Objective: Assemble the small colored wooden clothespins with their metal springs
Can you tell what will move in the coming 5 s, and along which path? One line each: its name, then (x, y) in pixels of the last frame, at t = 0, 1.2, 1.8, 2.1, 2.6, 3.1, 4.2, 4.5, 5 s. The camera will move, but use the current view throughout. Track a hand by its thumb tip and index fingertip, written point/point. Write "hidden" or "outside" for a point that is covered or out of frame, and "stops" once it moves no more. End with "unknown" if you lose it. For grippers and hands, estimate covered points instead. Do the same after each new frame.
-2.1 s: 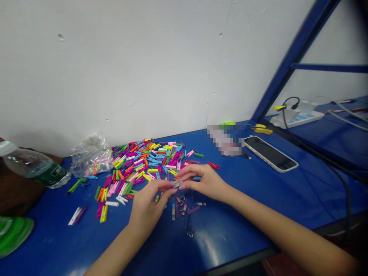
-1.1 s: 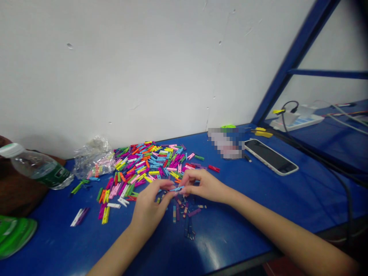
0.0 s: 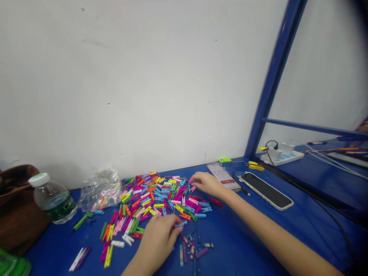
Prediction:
light blue clothespin half with spring: (181, 225) (179, 221) (182, 219) (177, 211) (176, 215) (177, 217) stops
light blue clothespin half: (193, 189) (179, 212) (182, 207) (183, 209) (182, 209) (181, 214) stops
left hand: (179, 228)/(181, 227) (177, 225)/(181, 222) (180, 222)/(184, 220) (176, 213)/(178, 214) (176, 217)/(175, 211) (174, 221)/(173, 210) stops
right hand: (193, 184)/(190, 184) (179, 214)/(179, 211) (181, 210)/(181, 211) (186, 204)/(184, 205) (181, 209)/(180, 209) (183, 215)/(178, 214) stops

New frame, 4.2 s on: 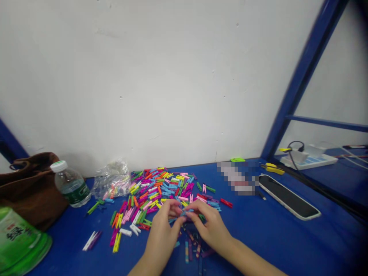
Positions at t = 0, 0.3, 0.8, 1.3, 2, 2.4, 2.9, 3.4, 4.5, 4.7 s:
left hand: (182, 218)/(181, 207) (182, 218)/(178, 206) (183, 217)/(178, 207) (183, 217)/(181, 210) (182, 216)/(181, 216) (181, 215)/(182, 216) (178, 213)/(177, 210) (180, 216)/(177, 208) (185, 217)/(171, 208) (185, 217)/(172, 208)
right hand: (190, 214)/(184, 213) (190, 214)/(185, 213) (190, 214)/(186, 213) (190, 213)/(186, 212) (188, 217)/(183, 216) (188, 214)/(182, 213) (187, 215)/(181, 214) (190, 217)/(184, 216) (193, 211)/(190, 210) (193, 210)/(191, 210)

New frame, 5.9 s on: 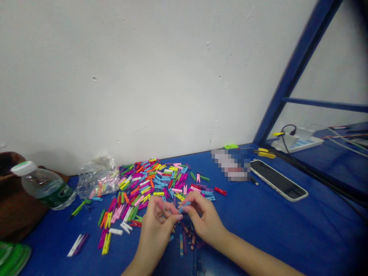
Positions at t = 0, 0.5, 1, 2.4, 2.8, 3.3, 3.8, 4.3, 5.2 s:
light blue clothespin half with spring: (181, 210) (178, 207) (175, 207) (175, 218) (176, 220) (177, 223) (174, 217) (175, 217) (182, 232)
light blue clothespin half: (186, 205) (181, 202) (178, 204) (177, 219) (178, 221) (178, 224) (176, 218) (177, 218) (185, 236)
left hand: (179, 215)/(163, 210) (179, 211)/(169, 202) (173, 210)/(168, 198) (175, 201)/(177, 205) (175, 206)/(177, 227) (178, 209)/(171, 228) (172, 204)/(171, 224) (172, 205)/(173, 225) (180, 212)/(185, 233)
right hand: (185, 206)/(183, 209) (180, 199)/(184, 202) (179, 202)/(180, 205) (173, 240)/(182, 230) (177, 233)/(184, 234) (176, 229)/(186, 247) (178, 218)/(181, 240) (179, 216)/(179, 235) (188, 265)/(175, 216)

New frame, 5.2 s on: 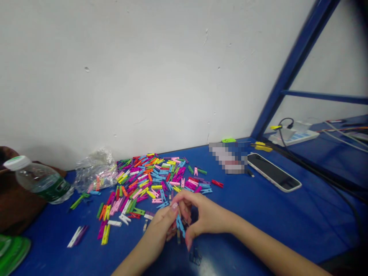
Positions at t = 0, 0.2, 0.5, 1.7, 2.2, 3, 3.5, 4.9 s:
light blue clothespin half with spring: (179, 222) (178, 222) (175, 218) (175, 209) (175, 207) (175, 206) (173, 212) (172, 204)
light blue clothespin half: (182, 226) (180, 225) (178, 221) (176, 212) (176, 210) (176, 207) (176, 214) (174, 204)
left hand: (177, 204)/(182, 223) (177, 203)/(184, 222) (174, 200)/(179, 221) (176, 204)/(176, 221) (176, 203)/(177, 220) (173, 198)/(169, 217) (172, 197)/(172, 214) (167, 193)/(172, 209)
right hand: (185, 253)/(172, 208) (181, 254)/(171, 208) (175, 249)/(170, 207) (174, 223)/(179, 227) (173, 221)/(179, 229) (173, 214)/(173, 230) (176, 226)/(190, 228) (179, 200)/(184, 215)

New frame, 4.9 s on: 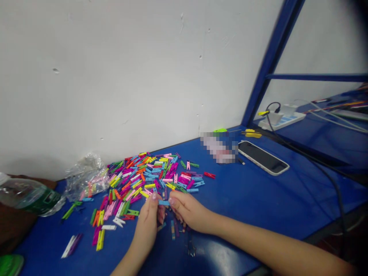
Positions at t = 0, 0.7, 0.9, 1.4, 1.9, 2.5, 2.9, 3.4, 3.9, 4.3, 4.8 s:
light blue clothespin half with spring: (163, 203) (164, 208) (165, 203) (171, 201) (170, 210) (170, 208) (170, 207) (169, 209) (169, 211) (167, 208) (167, 204)
light blue clothespin half: (165, 203) (165, 209) (167, 204) (173, 202) (171, 211) (170, 209) (171, 208) (170, 210) (170, 212) (168, 209) (168, 205)
left hand: (157, 193)/(164, 208) (159, 211)/(164, 207) (160, 205)/(167, 203) (170, 207)/(173, 222) (168, 202)/(171, 214) (170, 204)/(169, 215) (168, 201)/(170, 214) (168, 203)/(171, 212) (170, 202)/(171, 213) (168, 199)/(167, 213) (164, 195)/(169, 208)
right hand: (169, 199)/(175, 212) (171, 200)/(174, 219) (173, 197)/(175, 213) (174, 189)/(180, 205) (170, 199)/(179, 210) (170, 199)/(177, 209) (170, 199)/(175, 207) (169, 202)/(174, 211) (169, 203)/(175, 214) (168, 199)/(174, 212) (170, 191)/(180, 207)

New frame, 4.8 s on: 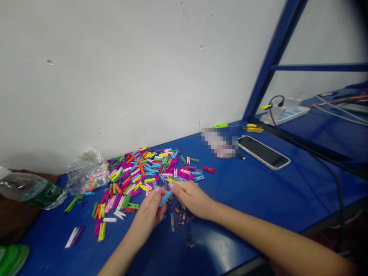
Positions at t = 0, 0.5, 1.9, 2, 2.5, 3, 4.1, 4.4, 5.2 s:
light blue clothespin half with spring: (166, 198) (167, 193) (168, 200) (166, 198) (166, 206) (169, 206) (189, 202) (191, 204) (188, 200)
light blue clothespin half: (167, 199) (169, 194) (170, 201) (168, 199) (168, 206) (171, 206) (192, 201) (193, 204) (190, 200)
left hand: (163, 188)/(168, 201) (163, 193)/(167, 212) (163, 197)/(169, 212) (161, 194)/(168, 210) (162, 192)/(166, 210) (171, 198)/(173, 214) (183, 202)/(184, 188) (184, 211)/(189, 207) (184, 203)/(189, 203)
right hand: (169, 185)/(179, 200) (174, 184)/(181, 201) (172, 196)/(174, 200) (172, 196)/(173, 200) (166, 235)/(161, 194) (165, 230)/(164, 192) (188, 223)/(188, 196) (187, 223)/(191, 200) (188, 225)/(188, 200)

